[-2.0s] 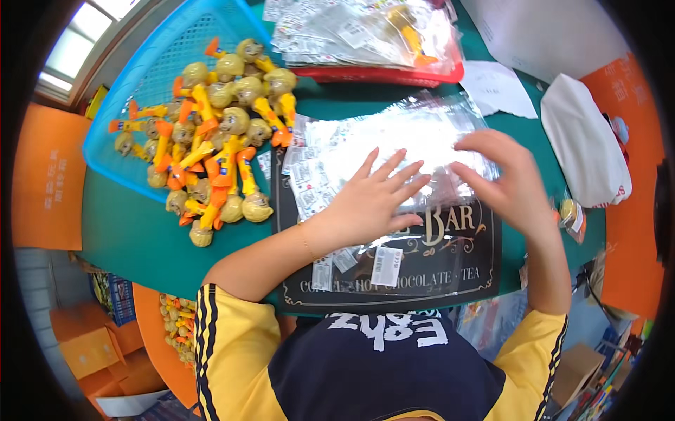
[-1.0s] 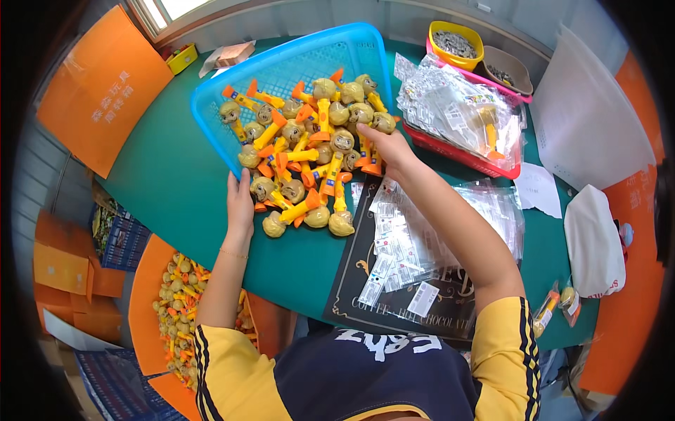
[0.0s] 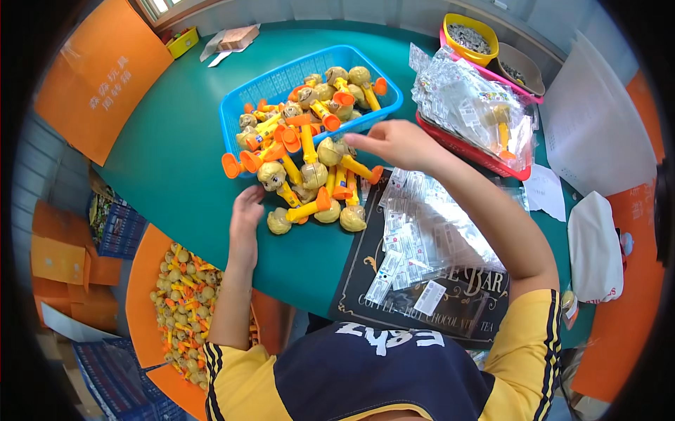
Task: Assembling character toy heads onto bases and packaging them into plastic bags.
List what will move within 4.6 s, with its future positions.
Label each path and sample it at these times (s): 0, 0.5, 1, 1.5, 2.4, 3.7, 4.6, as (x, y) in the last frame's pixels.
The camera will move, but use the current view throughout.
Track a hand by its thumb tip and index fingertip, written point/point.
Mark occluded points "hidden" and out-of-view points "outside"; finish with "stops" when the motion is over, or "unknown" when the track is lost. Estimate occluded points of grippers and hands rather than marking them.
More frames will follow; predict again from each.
bunch of yellow character toys: (319, 187) (327, 185) (483, 194) (546, 223) stops
yellow character toy with orange base: hidden hidden hidden hidden (530, 250) (530, 257) (491, 235)
left hand: (255, 197)/(256, 182) (336, 208)/(327, 182) (471, 249)/(469, 178) (556, 241)/(539, 206) (330, 136)/(348, 148) (478, 243)/(489, 239) (455, 259)/(463, 249)
right hand: (350, 139)/(377, 142) (313, 189)/(336, 152) (483, 228)/(493, 175) (553, 224)/(557, 214) (522, 301)/(547, 289) (531, 249)/(547, 240) (516, 234)/(499, 227)

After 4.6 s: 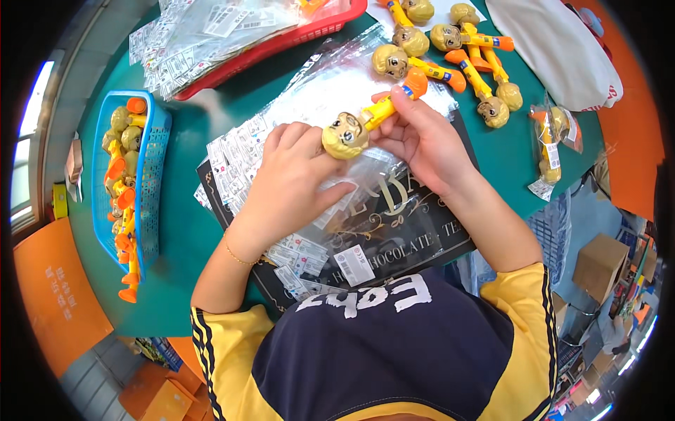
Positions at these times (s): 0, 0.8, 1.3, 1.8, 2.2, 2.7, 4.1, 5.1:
yellow character toy with orange base: (371, 116) (365, 160) (418, 87) (402, 164) (299, 241) (283, 250) (317, 247) (324, 260)
clear plastic bag with label: hidden hidden (290, 152) (152, 166) (159, 368) (145, 351) (239, 304) (263, 246)
left hand: (342, 186)/(341, 169) (353, 198)/(348, 183) (324, 153)/(315, 141) (161, 172)/(146, 161) (134, 379)/(102, 349) (139, 350)/(128, 349) (214, 288)/(208, 275) (257, 233)/(224, 204)
right hand: (403, 92)/(373, 99) (379, 141)/(368, 135) (451, 71)/(431, 70) (399, 157)/(394, 152) (294, 278)/(270, 278) (289, 269)/(271, 273) (314, 271)/(293, 275) (326, 280)/(299, 282)

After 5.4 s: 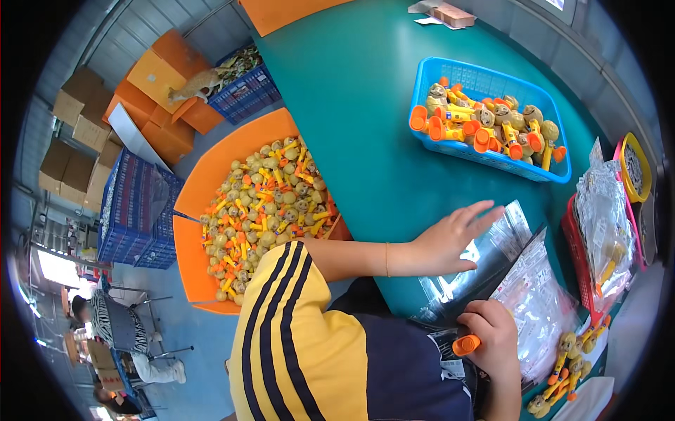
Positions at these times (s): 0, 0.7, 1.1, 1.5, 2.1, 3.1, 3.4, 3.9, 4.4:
yellow character toy with orange base: (472, 339) (473, 304) (584, 371) (529, 411) (512, 360) (509, 360) (510, 360) (543, 355) (532, 354)
clear plastic bag with barcode label: (523, 333) (523, 333) (523, 333) (496, 350) (499, 341) (503, 343) stops
left hand: (474, 261)/(499, 213) (471, 210)/(488, 201) (462, 363)/(493, 362) (497, 337)/(501, 327) (500, 335)/(514, 335) (495, 340)/(506, 341) (501, 334)/(512, 337) stops
right hand: (462, 332)/(464, 320) (449, 303)/(444, 279) (595, 338)/(600, 328) (549, 394)/(545, 389) (507, 359)/(512, 352) (508, 363)/(513, 355) (508, 361)/(512, 355) (558, 345)/(549, 343) (530, 363)/(536, 348)

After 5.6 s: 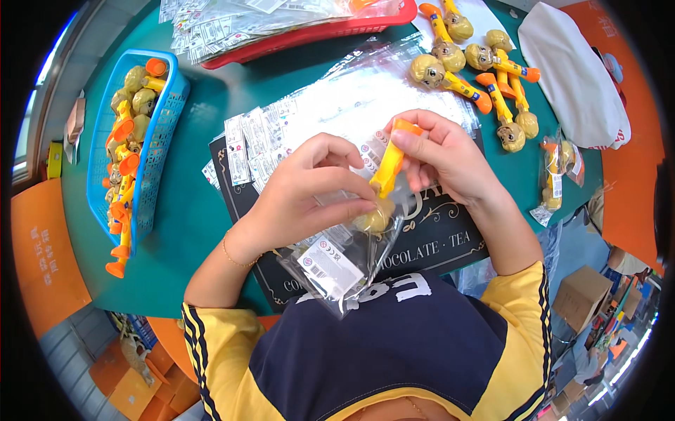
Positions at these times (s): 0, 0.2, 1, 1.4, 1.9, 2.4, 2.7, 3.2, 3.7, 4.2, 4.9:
yellow character toy with orange base: (387, 177) (384, 164) (348, 185) (339, 213) (352, 224) (355, 231) (355, 233) (348, 231) (343, 217) (349, 218) (366, 216)
clear plastic bag with barcode label: (348, 237) (348, 228) (346, 204) (341, 208) (352, 216) (357, 221) (357, 225) (348, 225) (345, 212) (349, 212) (364, 213)
left hand: (363, 207)/(368, 190) (355, 170)/(354, 149) (321, 128)/(345, 124) (318, 124)/(344, 118) (348, 135)/(372, 132) (364, 148)/(390, 146) (369, 156)/(395, 154) (346, 135)/(375, 129) (327, 122)/(342, 109) (337, 140)/(357, 144) (352, 152)/(364, 139)
right hand: (396, 135)/(385, 132) (415, 125)/(398, 117) (380, 157)/(367, 118) (375, 192)/(356, 148) (400, 176)/(392, 170) (397, 207)/(378, 187) (398, 224)/(376, 195) (394, 203)/(372, 185) (385, 183)/(369, 174) (397, 157)/(391, 153) (376, 152)/(366, 133)

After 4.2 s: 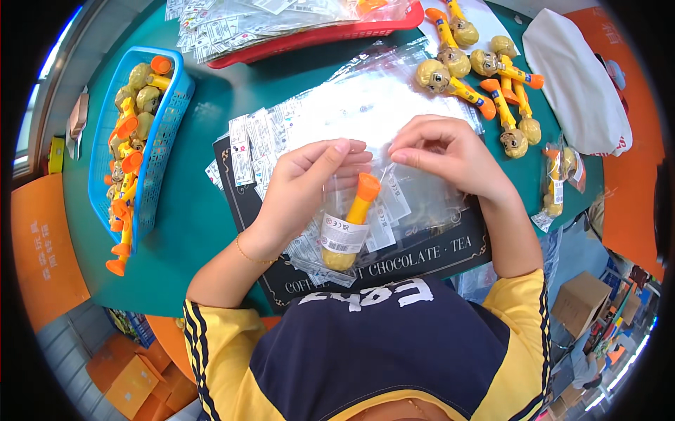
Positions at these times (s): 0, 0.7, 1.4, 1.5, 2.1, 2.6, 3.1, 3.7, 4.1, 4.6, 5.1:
yellow character toy with orange base: (352, 221) (369, 219) (376, 216) (379, 204) (378, 200) (375, 200) (372, 194) (377, 198) (377, 200) (374, 197) (364, 192)
clear plastic bag with barcode label: (352, 215) (367, 216) (371, 216) (374, 204) (372, 203) (369, 202) (368, 194) (371, 197) (371, 200) (368, 197) (360, 192)
left hand: (342, 143)/(362, 147) (356, 155)/(369, 143) (348, 152)/(364, 141) (340, 143)/(360, 135) (320, 127)/(351, 118) (311, 127)/(342, 114) (310, 129)/(341, 117) (339, 152)/(352, 140) (328, 156)/(341, 156) (324, 155)/(323, 167) (317, 150)/(310, 159)
right hand: (401, 161)/(395, 157) (380, 156)/(372, 137) (462, 90)/(463, 81) (532, 97)/(529, 89) (444, 267)/(444, 262) (499, 274)/(491, 267) (396, 144)/(389, 136) (403, 148)/(385, 132) (404, 154)/(390, 150) unknown

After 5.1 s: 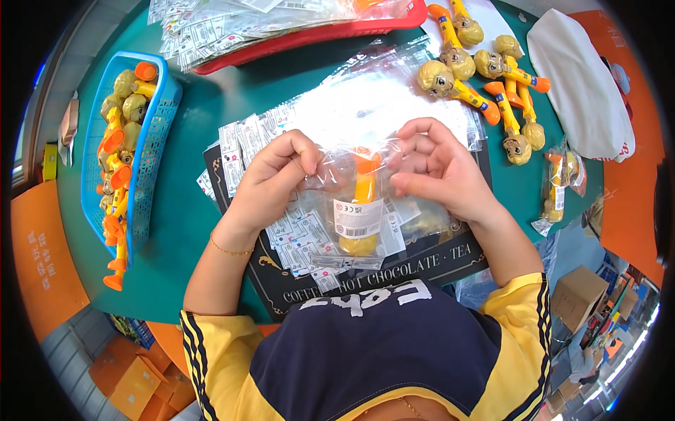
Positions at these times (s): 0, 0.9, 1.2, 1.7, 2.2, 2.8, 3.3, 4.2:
yellow character toy with orange base: (362, 203) (372, 210) (366, 212) (364, 206) (364, 209) (367, 208) (365, 207) (390, 209)
clear plastic bag with barcode label: (358, 203) (366, 210) (360, 212) (358, 206) (359, 209) (362, 207) (358, 207) (385, 208)
left hand: (312, 159)/(304, 170) (321, 163)/(309, 178) (321, 167)/(311, 181) (313, 162)/(305, 176) (311, 169)/(306, 183) (310, 175)/(304, 193) (306, 171)/(308, 182) (331, 177)/(332, 189)
right hand: (401, 179)/(396, 130) (408, 173)/(392, 129) (408, 179)/(394, 166) (415, 187)/(409, 190) (408, 191)/(397, 181) (391, 180)/(386, 172) (394, 179)/(393, 176) (402, 181)/(396, 172)

